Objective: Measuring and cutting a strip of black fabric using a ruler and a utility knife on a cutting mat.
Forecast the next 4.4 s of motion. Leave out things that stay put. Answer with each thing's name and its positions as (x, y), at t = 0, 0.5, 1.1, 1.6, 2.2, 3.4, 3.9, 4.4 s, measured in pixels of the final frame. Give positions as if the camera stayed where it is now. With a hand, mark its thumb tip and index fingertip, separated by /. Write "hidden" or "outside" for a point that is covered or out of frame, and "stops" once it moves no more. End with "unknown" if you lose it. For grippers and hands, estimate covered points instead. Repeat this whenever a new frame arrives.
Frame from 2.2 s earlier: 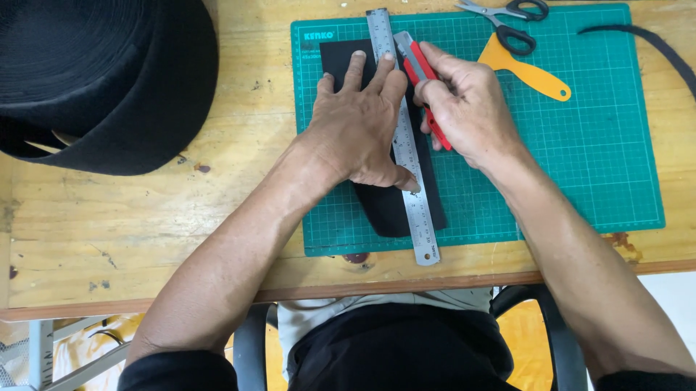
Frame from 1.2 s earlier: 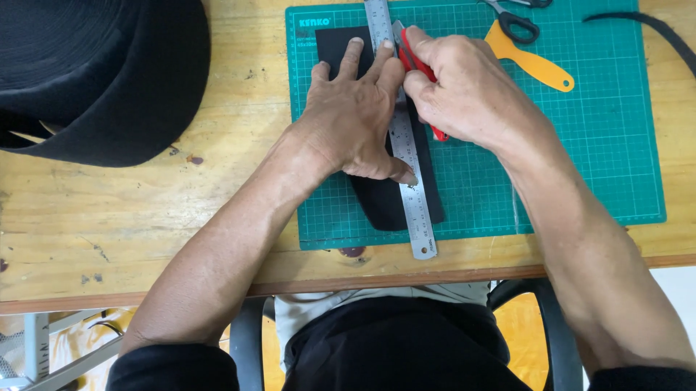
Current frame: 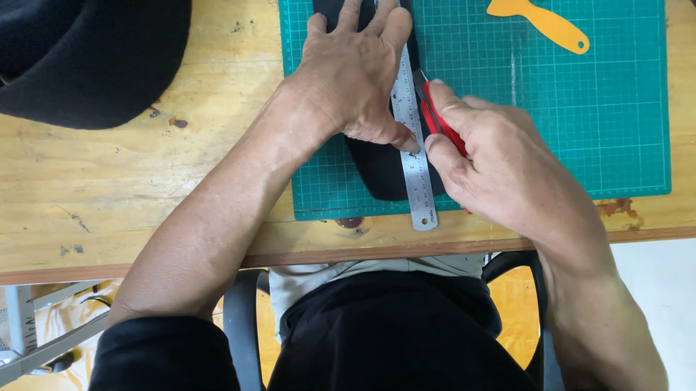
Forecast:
black fabric rectangle: (375, 155) (376, 158) (377, 156) (374, 164) (379, 112) (376, 102) (378, 106) (369, 110)
steel ruler: (405, 98) (406, 99) (405, 102) (402, 97) (399, 95) (402, 82) stops
red utility knife: (438, 125) (448, 184) (473, 261) (542, 86) outside stops
thin black fabric offcut: hidden hidden (431, 96) (431, 96) (426, 71) outside hidden hidden
left hand: (412, 154)/(398, 35) (416, 153)/(403, 29) (413, 151)/(403, 37) (410, 156)/(392, 41) (408, 155)/(393, 36) (411, 150)/(390, 53) (408, 152)/(391, 32) (394, 73)/outside
right hand: (432, 134)/(435, 82) (442, 202)/(443, 143) (466, 287)/(458, 211) (517, 121)/(534, 64) (421, 81)/(433, 85) outside unknown

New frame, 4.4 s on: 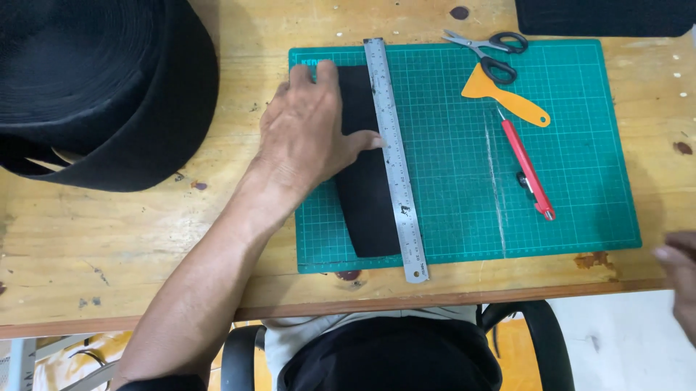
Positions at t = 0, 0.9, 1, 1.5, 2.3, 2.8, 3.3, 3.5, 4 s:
black fabric rectangle: (364, 174) (357, 141) (359, 130) (335, 32) (387, 107) (390, 141) (380, 142) (379, 142) (373, 146)
steel ruler: (394, 155) (394, 138) (418, 125) (455, 119) stops
orange plastic scraper: (502, 97) (502, 97) (502, 97) (502, 97) (487, 76) (478, 84) (475, 109) (478, 114) (476, 83)
left hand: (385, 144)/(329, 83) (344, 89)/(330, 92) (332, 80)/(325, 85) outside (397, 188)/(409, 164) (386, 163)/(389, 121) (380, 172)/(391, 101) (380, 174)/(388, 103) (368, 130)/(374, 101)

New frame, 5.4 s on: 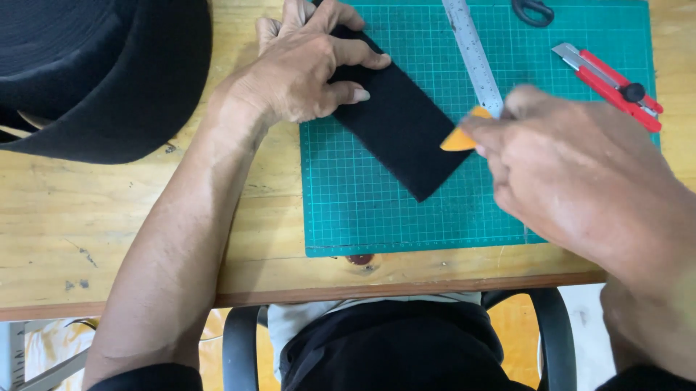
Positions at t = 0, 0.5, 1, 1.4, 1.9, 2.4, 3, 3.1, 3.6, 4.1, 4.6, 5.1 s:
black fabric rectangle: (391, 114) (381, 108) (376, 101) (379, 102) (376, 106) (388, 115) (383, 111) (383, 111) (380, 109) (382, 109) (364, 98) (374, 108)
orange plastic scraper: (462, 135) (408, 142) (386, 136) (404, 160) (394, 147) (439, 193) (442, 173) (457, 183) (437, 130) (423, 154) (479, 161) (464, 138)
left hand: (361, 96)/(385, 62) (355, 90)/(385, 62) (356, 92)/(384, 62) (356, 93)/(383, 63) (355, 93)/(383, 63) (357, 95)/(384, 64) (356, 94)/(385, 63) (356, 93)/(386, 64) (356, 94)/(383, 65) (357, 96)/(385, 67) (356, 113)/(312, 78) (364, 115)/(370, 57)
right hand: (496, 162)/(482, 150) (451, 151)/(437, 159) (423, 156)/(400, 148) (439, 179)/(417, 179) (437, 171)/(417, 163) (465, 208)/(444, 197) (476, 193)/(452, 184) (495, 200)/(470, 197) (476, 135)/(461, 135) (464, 177)/(434, 161) (495, 185)/(475, 153) (479, 157)/(464, 130)

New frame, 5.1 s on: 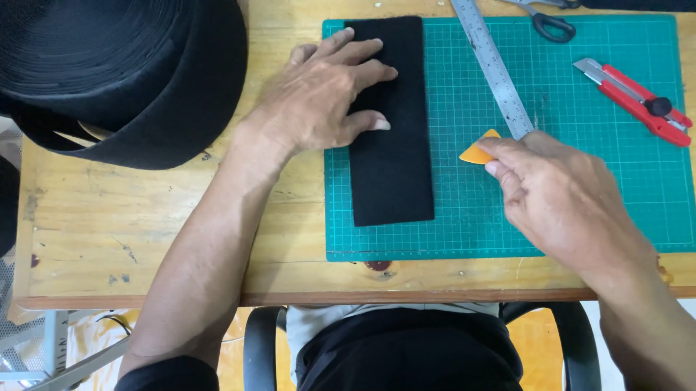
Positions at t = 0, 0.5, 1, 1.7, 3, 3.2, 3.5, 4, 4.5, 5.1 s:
black fabric rectangle: (394, 119) (412, 132) (405, 127) (396, 121) (402, 120) (408, 124) (388, 117) (388, 125) (377, 127) (371, 130)
orange plastic scraper: (481, 149) (435, 97) (464, 145) (414, 135) (416, 168) (443, 192) (459, 105) (455, 150) (396, 129) (387, 145)
left hand: (384, 126)/(391, 72) (386, 115)/(365, 61) (379, 109)/(370, 59) (379, 109)/(371, 61) (381, 110)/(372, 59) (380, 108)/(373, 57) (370, 92)/(363, 45) (384, 111)/(390, 74) stops
right hand: (496, 168)/(481, 141) (455, 103)/(446, 103) (498, 146)/(489, 151) (464, 139)/(453, 147) (433, 180)/(423, 177) (476, 207)/(458, 199) (482, 114)/(475, 110) (496, 150)/(483, 153) (433, 132)/(428, 139) (420, 141)/(419, 147)

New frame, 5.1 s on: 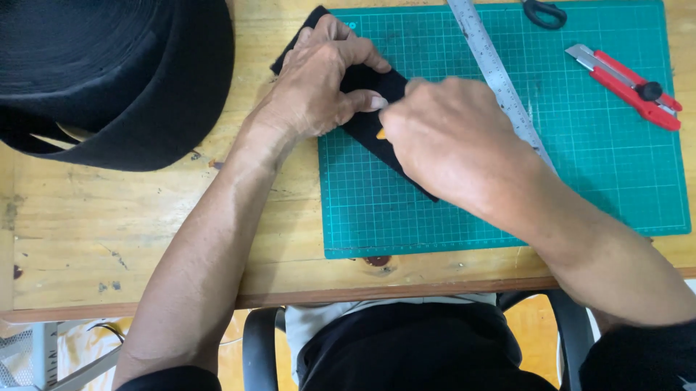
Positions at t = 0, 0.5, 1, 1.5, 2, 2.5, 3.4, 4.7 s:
black fabric rectangle: (365, 119) (369, 82) (390, 117) (394, 115) (397, 112) (387, 99) (393, 120) (414, 69)
red utility knife: (626, 86) (626, 86) (626, 86) (626, 86) (626, 86) (626, 86) (628, 70) (679, 104)
orange plastic scraper: (383, 134) (364, 146) (432, 165) (479, 190) (483, 170) (426, 109) (588, 117) (588, 117)
black-handled scissors: (541, 12) (541, 12) (541, 12) (541, 12) (541, 12) (541, 12) (541, 12) outside
left hand: (379, 104)/(386, 66) (380, 103)/(386, 67) (383, 105)/(388, 65) (385, 106)/(389, 68) (388, 118)/(390, 69) (387, 119)/(389, 70) (412, 124)/(415, 81) (426, 124)/(402, 90)
right hand: (416, 129)/(415, 136) (405, 137)/(406, 148) (474, 177)/(457, 182) (513, 199)/(491, 201) (522, 188)/(496, 183) (466, 103)/(469, 127) (594, 72)/(593, 57) (537, 12)/outside

